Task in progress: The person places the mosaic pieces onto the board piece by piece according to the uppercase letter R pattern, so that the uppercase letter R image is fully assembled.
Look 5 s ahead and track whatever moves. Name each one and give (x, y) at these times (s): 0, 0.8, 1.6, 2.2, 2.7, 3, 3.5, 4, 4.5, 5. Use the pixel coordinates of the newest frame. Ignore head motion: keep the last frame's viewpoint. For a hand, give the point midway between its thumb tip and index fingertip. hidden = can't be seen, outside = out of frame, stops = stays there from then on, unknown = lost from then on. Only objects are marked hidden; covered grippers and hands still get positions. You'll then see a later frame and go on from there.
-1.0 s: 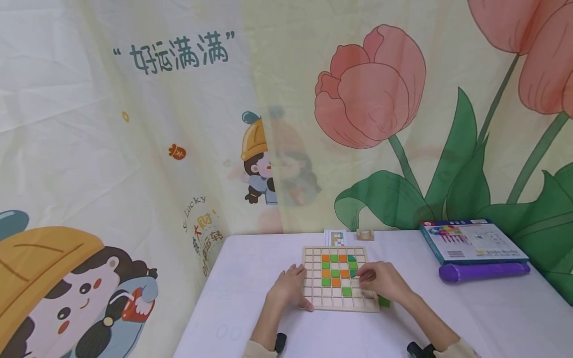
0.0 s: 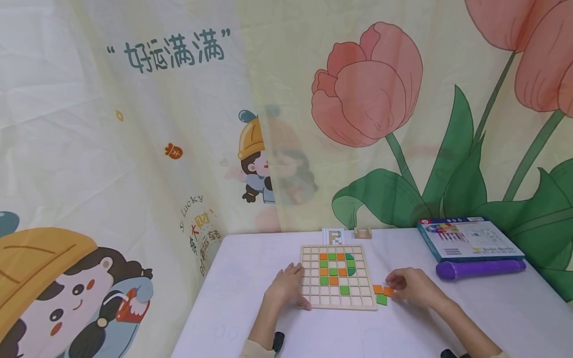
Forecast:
orange square tile: (388, 291) (387, 287) (364, 291) (357, 296) (356, 301) stops
orange square tile: (378, 289) (378, 289) (378, 289) (378, 289) (378, 289) (378, 289) (378, 289) (378, 289) (373, 284) (360, 284)
right hand: (388, 292) (387, 284) (361, 287) (355, 291) (355, 295) (362, 287) (374, 291) (376, 288) (371, 280) (358, 279)

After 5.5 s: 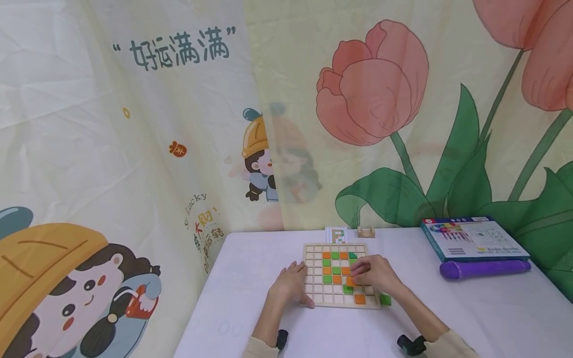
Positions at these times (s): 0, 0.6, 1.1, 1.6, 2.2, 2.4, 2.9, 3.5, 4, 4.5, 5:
orange square tile: (351, 281) (335, 283) (328, 288) stops
green square tile: (385, 299) (385, 299) (385, 299) (385, 299) (385, 299) (385, 299) (385, 299) (386, 298) (384, 290) (370, 286) (357, 283)
right hand: (350, 276) (334, 277) (326, 282) (327, 284) (349, 274) (359, 273) (379, 284) (386, 297) (385, 285) (371, 279) (355, 277)

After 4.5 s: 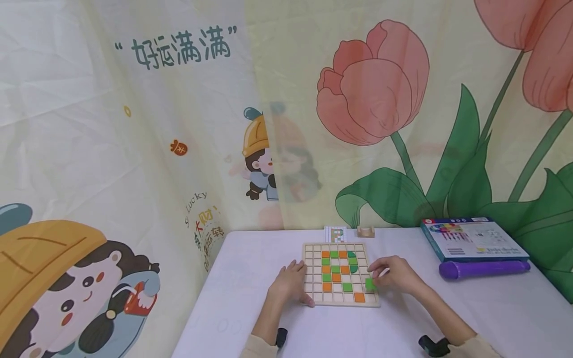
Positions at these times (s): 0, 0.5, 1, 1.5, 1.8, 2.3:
green square tile: (370, 285) (356, 283) (345, 282) (335, 287) (330, 291) (327, 295)
right hand: (370, 279) (355, 276) (345, 276) (333, 281) (328, 285) (325, 289)

